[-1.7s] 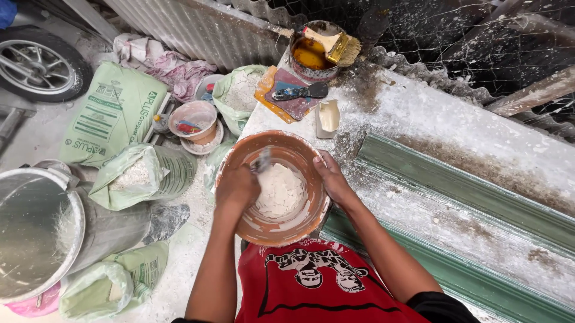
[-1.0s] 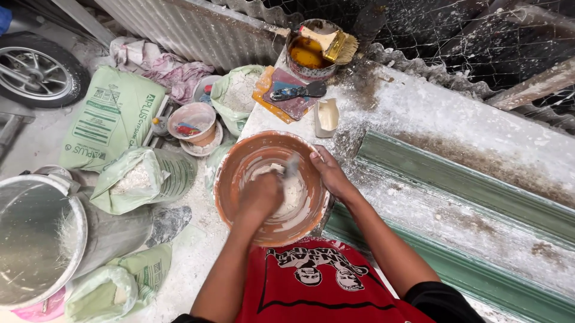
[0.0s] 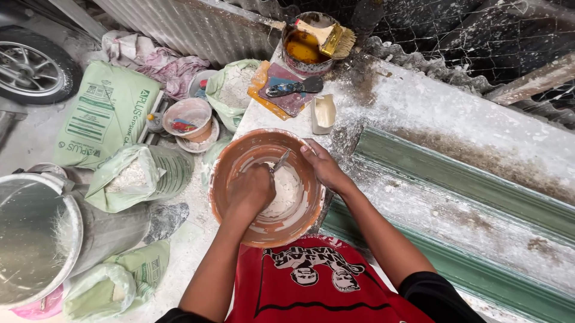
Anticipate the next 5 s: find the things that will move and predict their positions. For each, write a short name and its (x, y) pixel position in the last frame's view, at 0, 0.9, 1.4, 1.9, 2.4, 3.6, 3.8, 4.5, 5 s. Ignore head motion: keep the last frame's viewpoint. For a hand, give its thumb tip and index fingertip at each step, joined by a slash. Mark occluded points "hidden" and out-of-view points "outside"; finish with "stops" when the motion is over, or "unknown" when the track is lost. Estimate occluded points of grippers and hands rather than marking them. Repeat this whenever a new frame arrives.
orange plastic bucket: (267, 188) (270, 187) (269, 186) (271, 181) (267, 174) (266, 186) (262, 183) (255, 190) (246, 192)
purple-handled putty knife: (274, 170) (281, 172) (282, 176) (264, 177) (289, 186) (263, 161) (287, 177) (252, 164) (220, 169)
left hand: (269, 182)/(267, 183) (271, 180)/(271, 182) (269, 180)/(271, 182) (267, 193)/(260, 181) (288, 183)/(292, 172) (270, 174)/(271, 160) (278, 177)/(280, 163) (244, 164)/(242, 156) (225, 177)/(219, 167)
right hand: (304, 147)/(302, 142) (306, 147)/(302, 142) (305, 146)/(305, 139) (278, 125)/(288, 117) (323, 151)/(314, 144) (300, 135)/(292, 136) (297, 134)/(290, 134) (288, 142)/(281, 142) (283, 152)/(280, 144)

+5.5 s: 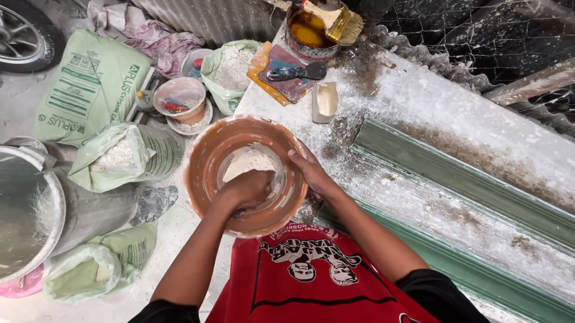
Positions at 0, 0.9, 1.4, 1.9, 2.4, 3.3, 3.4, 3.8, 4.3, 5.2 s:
orange plastic bucket: (246, 176) (259, 176) (258, 177) (258, 171) (267, 189) (265, 190) (265, 188) (265, 192) (263, 190) (258, 182)
purple-handled putty knife: (268, 188) (275, 160) (283, 178) (280, 178) (285, 190) (239, 190) (247, 193) (286, 173) (279, 167) (264, 196)
left hand: (264, 183)/(266, 179) (275, 172)/(279, 165) (282, 175)/(292, 161) (274, 178)/(282, 160) (273, 191)/(293, 173) (276, 169)/(273, 167) (282, 170)/(279, 169) (273, 173)/(275, 167) (272, 174)/(280, 165) (276, 184)/(275, 177)
right hand: (292, 151)/(294, 139) (305, 130)/(290, 131) (307, 128)/(287, 134) (314, 165)/(316, 151) (304, 139)/(293, 138) (299, 140)/(291, 144) (299, 140)/(291, 143) (299, 142)/(291, 144) (303, 143)/(293, 145) (301, 158)/(300, 149)

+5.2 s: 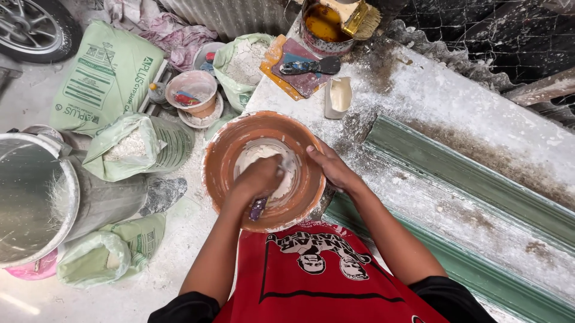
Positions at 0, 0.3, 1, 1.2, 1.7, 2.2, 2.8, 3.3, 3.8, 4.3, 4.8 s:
orange plastic bucket: (264, 171) (275, 133) (299, 158) (289, 140) (299, 146) (282, 147) (275, 142) (279, 146) (278, 139) (268, 143) (260, 139)
purple-handled putty knife: (270, 186) (280, 157) (300, 181) (293, 172) (303, 173) (301, 179) (302, 176) (295, 170) hidden hidden hidden
left hand: (282, 174)/(282, 166) (279, 160)/(276, 150) (300, 188)/(300, 175) (296, 175)/(294, 166) (306, 171)/(304, 164) (318, 134)/(320, 129) (319, 143)/(316, 137) (316, 145)/(313, 141) (307, 145)/(304, 138) (293, 142)/(294, 138) (291, 136)/(292, 134)
right hand: (308, 148)/(307, 139) (324, 137)/(323, 120) (321, 127)/(313, 111) (331, 115)/(323, 100) (321, 106)/(313, 91) (286, 104)/(277, 95) (268, 93)/(262, 86) (265, 97)/(264, 90) (260, 93)/(262, 88) (250, 96)/(251, 95) (241, 94)/(242, 93)

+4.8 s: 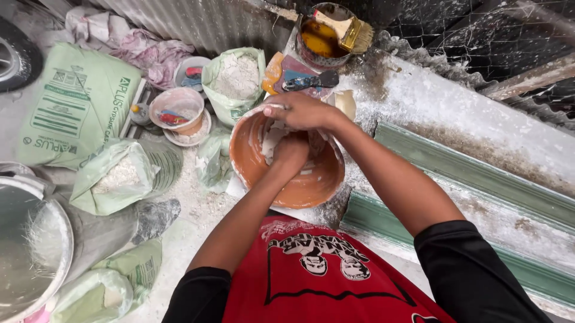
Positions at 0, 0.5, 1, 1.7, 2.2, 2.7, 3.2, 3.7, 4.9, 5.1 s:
orange plastic bucket: (287, 154) (279, 146) (274, 146) (274, 145) (272, 135) (271, 139) (271, 143) (280, 146) (279, 142) (278, 152)
purple-handled putty knife: hidden hidden hidden hidden hidden hidden hidden hidden (297, 156) (283, 171)
left hand: (302, 145)/(302, 142) (291, 136)/(291, 133) (299, 136)/(295, 131) (288, 134)/(281, 121) (281, 118)/(278, 105) (282, 133)/(278, 130) (294, 148)/(291, 136) (302, 147)/(300, 141) (311, 137)/(309, 129) (312, 133)/(311, 118)
right hand: (266, 111)/(262, 108) (261, 106)/(258, 101) (255, 105)/(252, 102) (253, 105)/(250, 100) (267, 91)/(265, 88) (271, 94)/(268, 91) (262, 102)/(262, 98) (265, 106)/(265, 100) (270, 106)/(267, 104) (261, 126)/(258, 119)

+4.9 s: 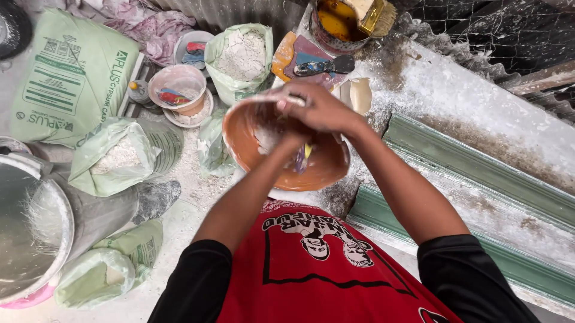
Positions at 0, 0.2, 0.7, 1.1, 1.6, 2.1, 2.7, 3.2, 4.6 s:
orange plastic bucket: (286, 143) (285, 153) (280, 148) (283, 148) (282, 144) (282, 135) (278, 128) stops
purple-handled putty knife: (303, 153) (287, 167) (297, 158) (318, 159) (272, 180) (285, 190) (276, 189) (269, 189) hidden
left hand: (318, 133)/(316, 124) (320, 129)/(319, 112) (323, 128)/(323, 110) (312, 145)/(311, 137) (298, 150)/(293, 150) (299, 153)/(296, 153) (273, 151)/(273, 149) (295, 158)/(291, 159) (262, 126)/(253, 133)
right hand: (277, 105)/(274, 101) (267, 126)/(264, 118) (274, 110)/(270, 102) (278, 105)/(279, 100) (280, 98)/(280, 92) (287, 86)/(287, 85) (286, 78)/(288, 76) (292, 78)/(294, 76) (308, 85)/(306, 84)

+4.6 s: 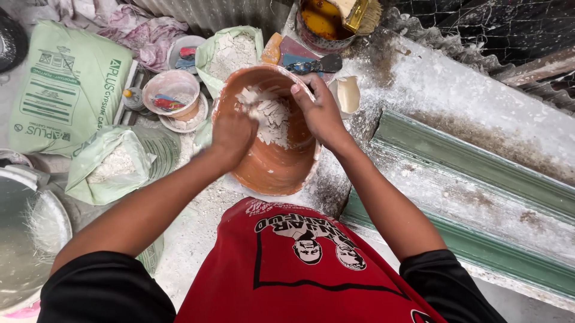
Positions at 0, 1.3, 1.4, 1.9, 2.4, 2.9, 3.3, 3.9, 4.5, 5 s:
orange plastic bucket: (268, 130) (292, 131) (299, 136) (269, 147) (268, 144) (262, 140) (269, 140) (271, 133) (282, 130) (277, 136)
purple-handled putty knife: hidden (278, 188) (283, 182) (308, 148) (305, 177) (294, 171) (315, 150) (295, 150) (299, 127) (321, 143)
left hand: (253, 128)/(245, 135) (301, 161)/(304, 153) (296, 164)/(303, 156) (305, 127)/(308, 127) (316, 149)/(308, 146) (305, 153)/(295, 159) (303, 134)/(306, 139) (297, 112)/(305, 112) (291, 102)/(297, 103) (302, 109)/(309, 110)
right hand: (295, 87)/(294, 85) (327, 108)/(332, 89) (321, 101)/(321, 75) (284, 114)/(269, 99) (272, 113)/(255, 98) (274, 111)/(256, 91) (278, 104)/(262, 86) (282, 99)/(272, 85) (296, 91)/(292, 76) (302, 104)/(296, 90)

